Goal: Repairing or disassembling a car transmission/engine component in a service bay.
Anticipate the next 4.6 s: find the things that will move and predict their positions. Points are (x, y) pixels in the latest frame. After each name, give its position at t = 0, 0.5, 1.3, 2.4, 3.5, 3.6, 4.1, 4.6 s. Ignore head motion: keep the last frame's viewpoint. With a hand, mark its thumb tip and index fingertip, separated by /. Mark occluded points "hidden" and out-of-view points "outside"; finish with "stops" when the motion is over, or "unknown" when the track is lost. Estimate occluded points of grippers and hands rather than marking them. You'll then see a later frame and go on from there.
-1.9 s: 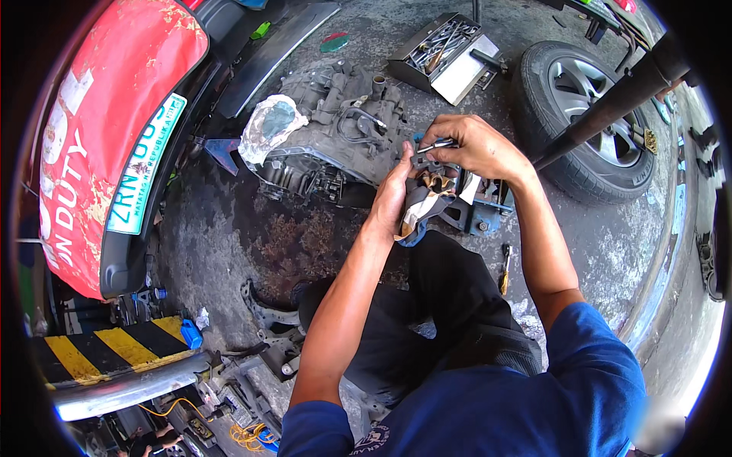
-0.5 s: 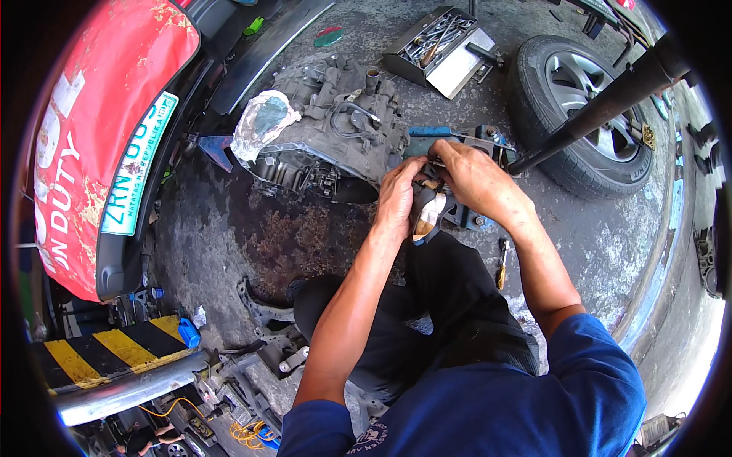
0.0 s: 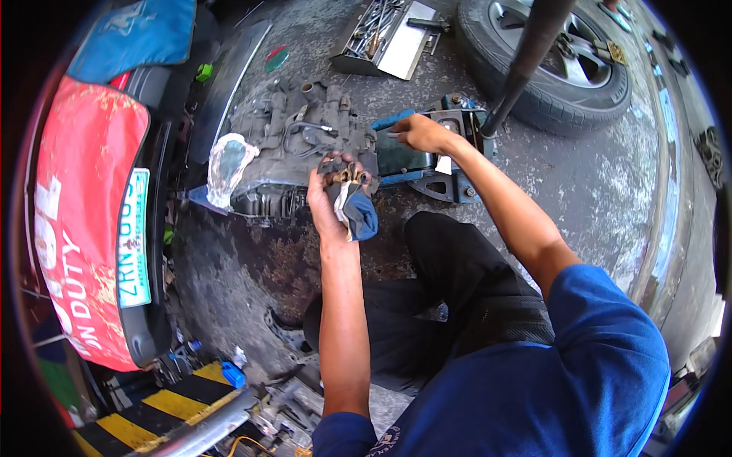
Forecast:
rag with bunch of bolts: (352, 203) (322, 213) (306, 211) (309, 205) (309, 204) (311, 202) (307, 202) (305, 203)
long steel bolt: (396, 134) (347, 114) (350, 113) (357, 108) stops
left hand: (321, 163)/(336, 155) (293, 170)/(306, 161) (269, 172)/(281, 159) (268, 168)/(280, 158) stops
right hand: (397, 136)/(397, 135) (351, 103)/(352, 109) (354, 100)/(361, 106) (355, 100)/(363, 104) stops

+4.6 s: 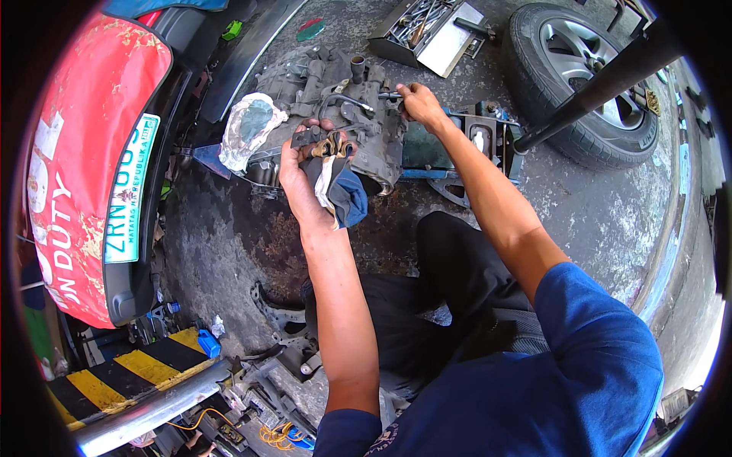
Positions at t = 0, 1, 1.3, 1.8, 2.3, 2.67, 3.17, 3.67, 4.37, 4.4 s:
rag with bunch of bolts: (334, 182) (331, 183) (331, 183) (333, 181) (335, 180) (330, 181) (335, 177) (335, 176) (353, 169) (355, 169)
long steel bolt: (391, 95) (385, 98) (388, 97) (399, 92) (392, 95) (385, 98) (391, 94) (392, 94) (434, 89) (429, 83)
right hand: (396, 88)/(403, 92) (392, 89)/(396, 96) (394, 92)/(399, 96) (391, 92)/(395, 92) (395, 89)/(399, 93) (394, 90)/(398, 96) (395, 88)/(399, 91) (386, 96)/(396, 87) (423, 88)/(437, 90) (422, 84)/(435, 86)

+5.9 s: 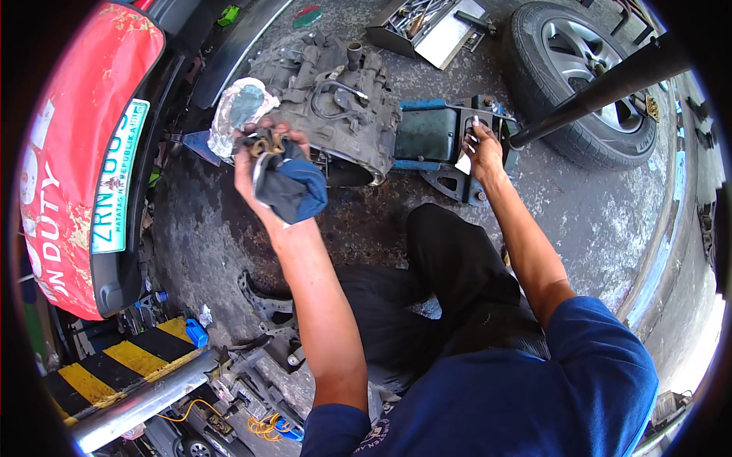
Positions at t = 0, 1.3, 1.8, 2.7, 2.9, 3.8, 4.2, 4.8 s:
rag with bunch of bolts: (286, 181) (292, 226) (394, 212) (460, 200) (471, 215) hidden hidden (478, 137)
long steel bolt: (475, 126) (576, 214) (574, 153) (490, 193) (467, 171) hidden hidden (516, 113)
left hand: (239, 139)/(250, 128) (272, 168)/(285, 169) (398, 149)/(403, 170) (475, 166)/(464, 183) (515, 201)/(491, 203) (496, 214)/(487, 217) (495, 190)/(484, 195) (454, 83)/(482, 88)
right hand: (473, 121)/(472, 123) (575, 212)/(569, 217) (570, 148)/(563, 156) (488, 192)/(482, 198) (473, 179)/(467, 181) (403, 110)/(387, 101) (398, 112)/(390, 106) (518, 113)/(515, 111)

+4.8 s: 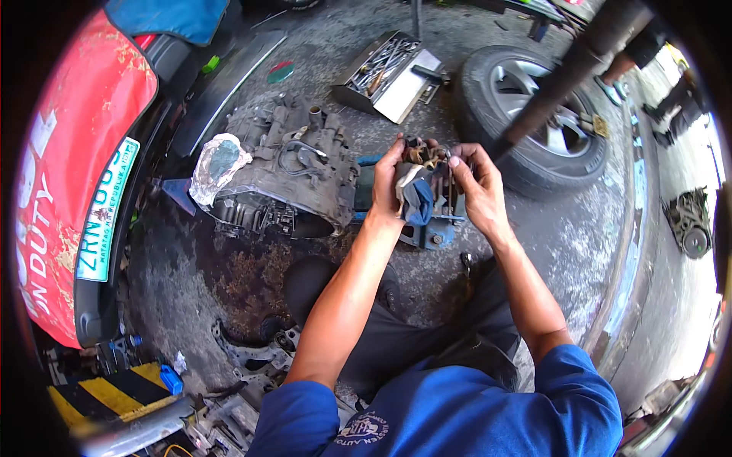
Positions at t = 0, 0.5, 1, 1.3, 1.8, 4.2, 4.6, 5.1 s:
rag with bunch of bolts: (417, 185) (445, 234) (456, 250) (502, 219) (510, 257) (463, 252) (484, 263) (491, 264)
long steel bolt: (451, 159) (449, 206) hidden hidden hidden (327, 131) (342, 125) (339, 124)
left hand: (395, 139)/(419, 141) (420, 178)/(452, 182) (441, 196)/(460, 201) (464, 158)/(486, 171) (513, 164)/(522, 190) (474, 145)/(490, 172) (495, 158)/(506, 181) (513, 167)/(519, 185)
right hand: (451, 159)/(450, 157) (454, 206)/(455, 196) (470, 212)/(474, 188) (446, 198)/(443, 175) (339, 120)/(346, 119) (345, 116)/(356, 116) stops

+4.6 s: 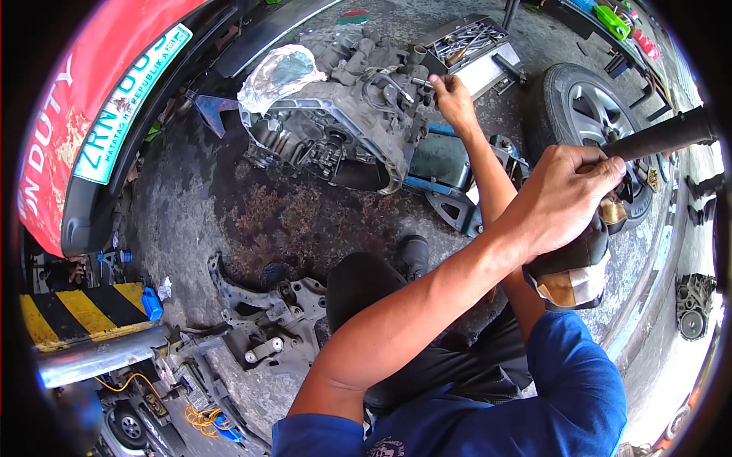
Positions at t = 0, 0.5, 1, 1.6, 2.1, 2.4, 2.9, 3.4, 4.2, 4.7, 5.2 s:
rag with bunch of bolts: (575, 263) (576, 267) (580, 255) (577, 258) (570, 257) stops
left hand: (620, 165)/(613, 191) (626, 180)/(618, 199) (626, 166)/(617, 190) (622, 158)/(613, 186) (620, 158)/(613, 187) (615, 151)/(608, 188) (616, 160)/(609, 185) (617, 161)/(608, 189) (622, 164)/(611, 193) (622, 160)/(609, 191) (625, 165)/(615, 189)
right hand: (430, 78)/(439, 81) (431, 77)/(438, 76) (427, 87)/(432, 82) (424, 73)/(432, 77) (431, 70)/(436, 76) (426, 79)/(435, 78) (424, 74)/(434, 72) (425, 78)/(434, 74) (415, 82)/(420, 72) (413, 81)/(417, 71) (423, 72)/(427, 72)

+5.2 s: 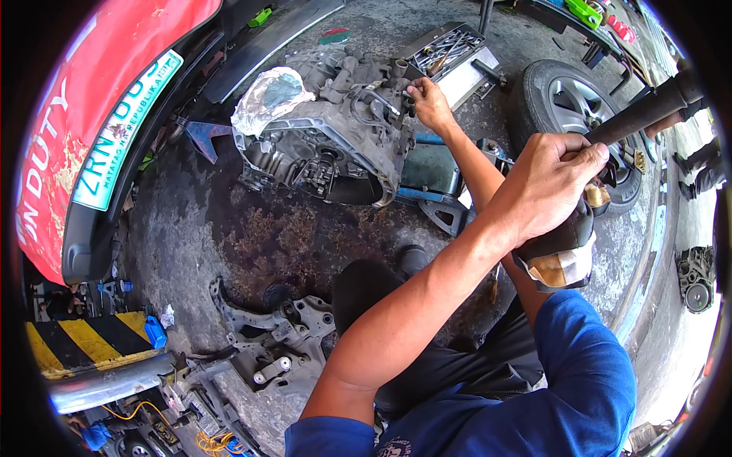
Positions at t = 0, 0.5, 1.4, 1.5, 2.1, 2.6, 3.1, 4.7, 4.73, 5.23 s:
rag with bunch of bolts: (562, 244) (567, 247) (560, 246) (559, 245) (562, 246) (563, 247) (564, 248) (553, 209) (552, 212) (585, 240)
long steel bolt: (408, 93) hidden hidden hidden hidden hidden hidden hidden hidden (416, 111)
left hand: (608, 152)/(601, 177) (610, 153)/(605, 174) (606, 154)/(603, 176) (605, 154)/(601, 175) (607, 154)/(602, 177) (609, 155)/(602, 180) (607, 157)/(600, 180) (539, 140)/(556, 159) (542, 142)/(558, 162) (603, 153)/(600, 185)
right hand: (410, 85)/(414, 84) (408, 85)/(414, 93) (401, 94)/(409, 87) (400, 93)/(408, 86) (402, 93)/(410, 89) (400, 92)/(410, 89) (402, 93)/(413, 90) (551, 178)/(531, 174) (531, 181)/(512, 176) (416, 106)/(415, 113)

